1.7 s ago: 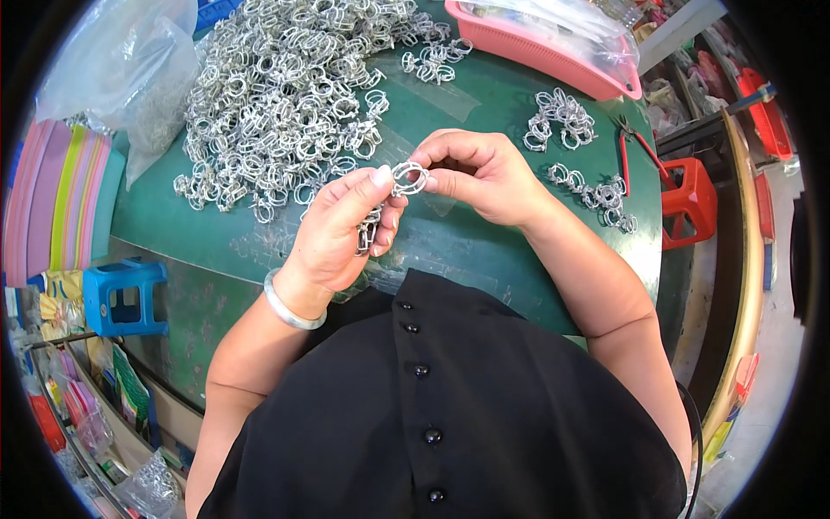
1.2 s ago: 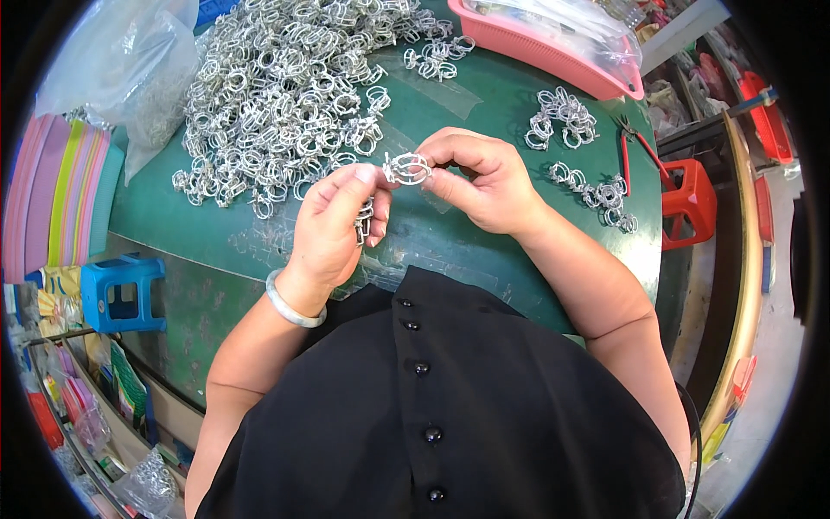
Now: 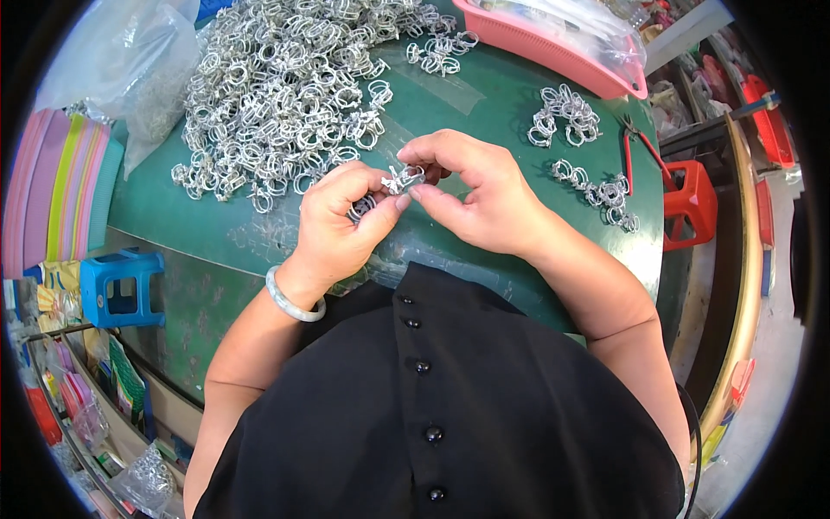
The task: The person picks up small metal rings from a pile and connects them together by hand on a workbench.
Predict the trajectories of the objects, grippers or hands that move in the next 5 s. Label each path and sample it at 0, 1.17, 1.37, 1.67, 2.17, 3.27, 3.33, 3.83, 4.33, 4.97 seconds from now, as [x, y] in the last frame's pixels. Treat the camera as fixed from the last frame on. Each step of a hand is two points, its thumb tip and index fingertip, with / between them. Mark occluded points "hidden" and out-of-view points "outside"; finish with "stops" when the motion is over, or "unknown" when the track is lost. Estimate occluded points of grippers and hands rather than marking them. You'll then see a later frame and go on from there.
bunch of metal wire rings: [362, 206] [373, 218] [371, 219] [371, 216] [361, 226] [344, 229] [347, 228] [362, 214] stops
metal wire ring: [403, 179] [416, 185] [415, 185] [416, 181] [578, 153] hidden hidden hidden hidden hidden
metal wire ring: hidden hidden hidden hidden hidden [390, 131] [395, 137] [397, 165] stops
left hand: [397, 202]/[387, 194] [406, 206]/[398, 200] [404, 207]/[396, 201] [403, 204]/[397, 196] [373, 177]/[398, 187] [346, 182]/[372, 189] [358, 180]/[376, 184] [379, 171]/[383, 170] [376, 168]/[384, 169] [378, 164]/[392, 169]

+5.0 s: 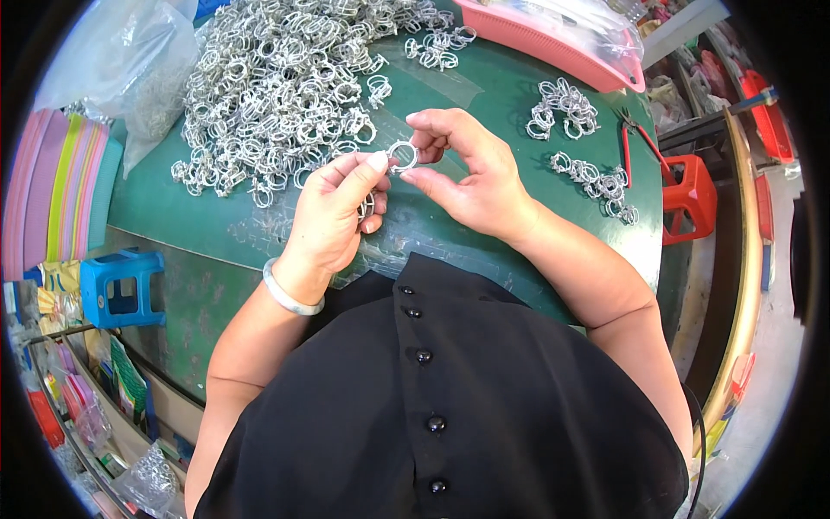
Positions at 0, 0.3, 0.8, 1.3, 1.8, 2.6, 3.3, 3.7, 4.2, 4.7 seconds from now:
bunch of metal wire rings: [366, 205] [361, 204] [349, 183] [349, 182] [352, 181] [354, 204] [347, 200] [359, 197] [364, 200] [370, 203]
metal wire ring: [401, 157] [395, 153] [400, 158] [397, 157] [398, 159] [384, 153] hidden hidden hidden hidden
metal wire ring: hidden hidden hidden hidden hidden hidden [380, 100] [403, 139] [402, 158] [405, 157]
left hand: [378, 157]/[392, 162] [372, 157]/[388, 160] [387, 176]/[383, 146] [388, 180]/[377, 136] [389, 181]/[382, 139] [363, 163]/[375, 145] [335, 148]/[361, 138] [366, 154]/[373, 153] unknown
right hand: [414, 172]/[412, 123] [424, 146]/[413, 134] [416, 162]/[406, 146] [415, 166]/[407, 143] [418, 168]/[411, 123] [422, 162]/[411, 121] [395, 105]/[389, 89] [417, 149]/[412, 138] [420, 172]/[415, 160] [416, 177]/[414, 123]

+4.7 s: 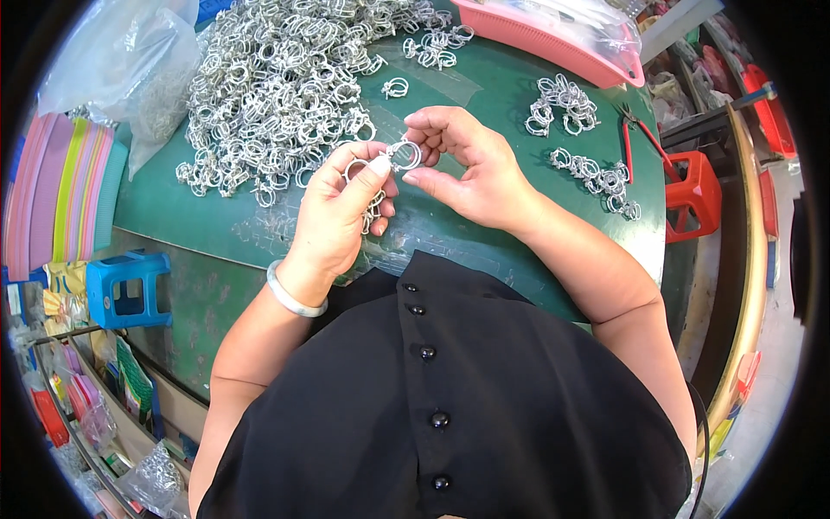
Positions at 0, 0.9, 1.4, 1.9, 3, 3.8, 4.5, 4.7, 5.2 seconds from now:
left hand: [382, 162]/[387, 154] [368, 146]/[384, 166] [369, 150]/[386, 162] [380, 164]/[382, 145] [379, 166]/[375, 134] [376, 161]/[385, 142] [375, 161]/[391, 147] stops
right hand: [415, 175]/[411, 122] [414, 174]/[408, 127] [414, 173]/[408, 128] [418, 168]/[408, 146] [419, 173]/[410, 125] [416, 178]/[406, 127] [415, 185]/[402, 156] [415, 186]/[409, 166] [418, 191]/[418, 176]

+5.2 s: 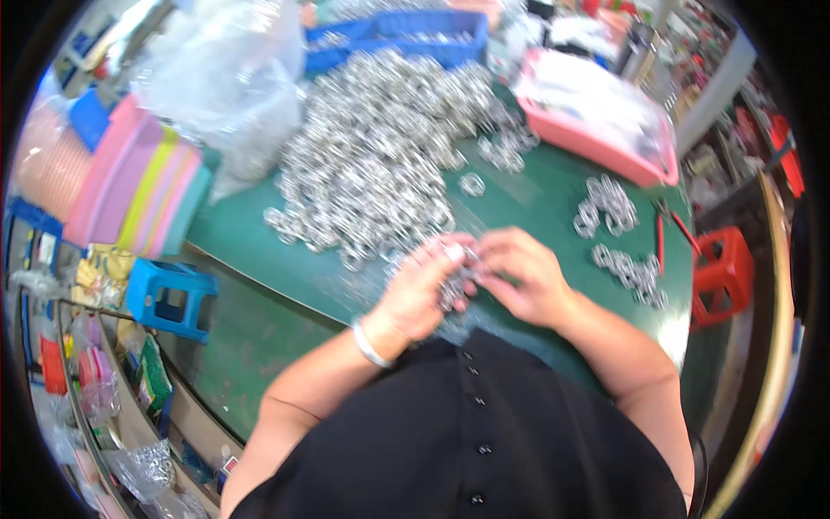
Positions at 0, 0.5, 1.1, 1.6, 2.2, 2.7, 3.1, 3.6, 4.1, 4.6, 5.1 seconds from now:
bunch of metal wire rings: [453, 288] [211, 46] hidden hidden hidden hidden hidden hidden hidden hidden hidden
left hand: [456, 250]/[468, 241] [192, 14]/[203, 19] [253, 34]/[249, 17] [392, 187]/[383, 184] [460, 228]/[471, 245] [457, 237]/[470, 258] [458, 237]/[468, 259] [457, 235]/[468, 259] [459, 247]/[472, 248] stops
right hand: [483, 279]/[486, 267] [492, 267]/[492, 252] [488, 259]/[486, 245] [484, 262]/[482, 251] [483, 261]/[478, 232] [483, 259]/[473, 238] unknown

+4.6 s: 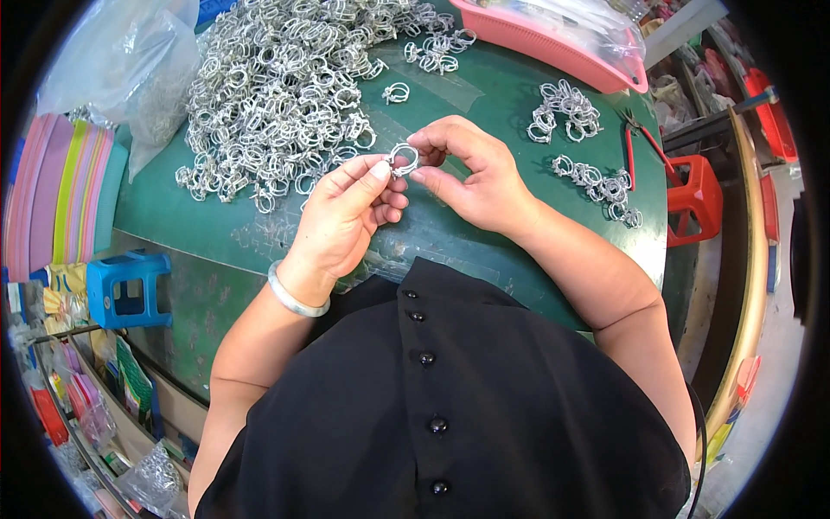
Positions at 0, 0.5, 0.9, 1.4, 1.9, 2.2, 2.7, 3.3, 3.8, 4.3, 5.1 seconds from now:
metal wire ring: [403, 160] [402, 162] [401, 161] [400, 161] [396, 162] [394, 164] [378, 173] [364, 206] [378, 216] stops
metal wire ring: [396, 93] [396, 93] [396, 93] [396, 93] [396, 93] [396, 93] [396, 93] [399, 110] [413, 152] [415, 159] [406, 162]
left hand: [380, 166]/[401, 162] [376, 160]/[400, 162] [393, 180]/[383, 137] [391, 182]/[376, 133] [387, 177]/[374, 129] [387, 177]/[374, 131] [369, 179]/[379, 144] [370, 162]/[387, 148] [395, 170]/[400, 156] [410, 181]/[402, 162] [387, 170]/[396, 155]
right hand: [421, 172]/[417, 142] [421, 172]/[416, 146] [420, 173]/[414, 141] [420, 173]/[413, 136] [422, 172]/[412, 136] [423, 171]/[413, 139] [428, 141]/[420, 119] [407, 127]/[399, 100] [423, 165]/[409, 133] [423, 175]/[414, 141] [423, 173]/[413, 145]

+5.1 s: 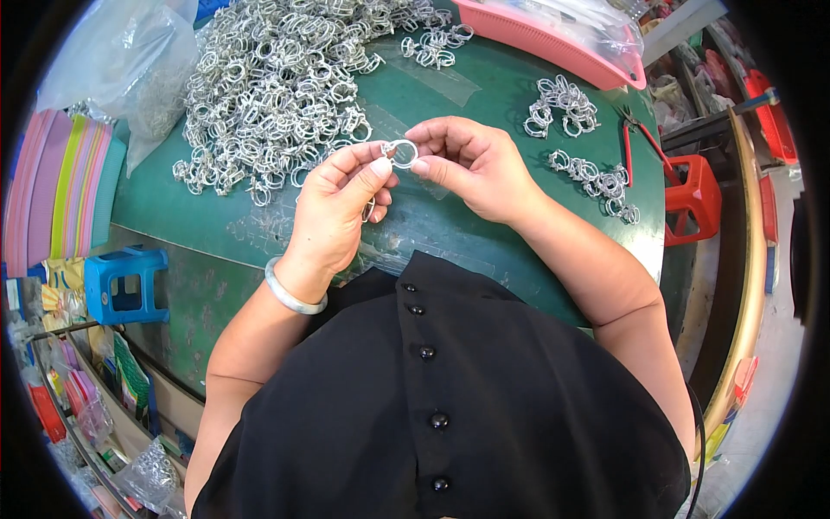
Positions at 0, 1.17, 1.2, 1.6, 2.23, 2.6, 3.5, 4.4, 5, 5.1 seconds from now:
metal wire ring: [367, 210] hidden hidden [367, 208] [321, 206] [328, 205] [351, 207] [371, 227] stops
metal wire ring: [401, 154] [400, 156] [400, 156] [396, 155] [334, 181] [340, 171] [364, 168] [459, 162] [606, 126] [601, 127]
left hand: [382, 163]/[391, 148] [393, 174]/[381, 129] [393, 174]/[382, 130] [387, 176]/[386, 136] [319, 174]/[345, 151] [319, 158]/[355, 146] [327, 145]/[375, 150] [377, 203]/[401, 176] [363, 193]/[387, 192] [363, 193]/[388, 194]
right hand: [418, 166]/[409, 139] [424, 167]/[412, 124] [425, 165]/[413, 124] [427, 163]/[414, 124] [404, 155]/[397, 132] [372, 144]/[381, 122] [394, 175]/[386, 160] [469, 162]/[463, 162] [612, 126]/[612, 126] [605, 128]/[603, 125]

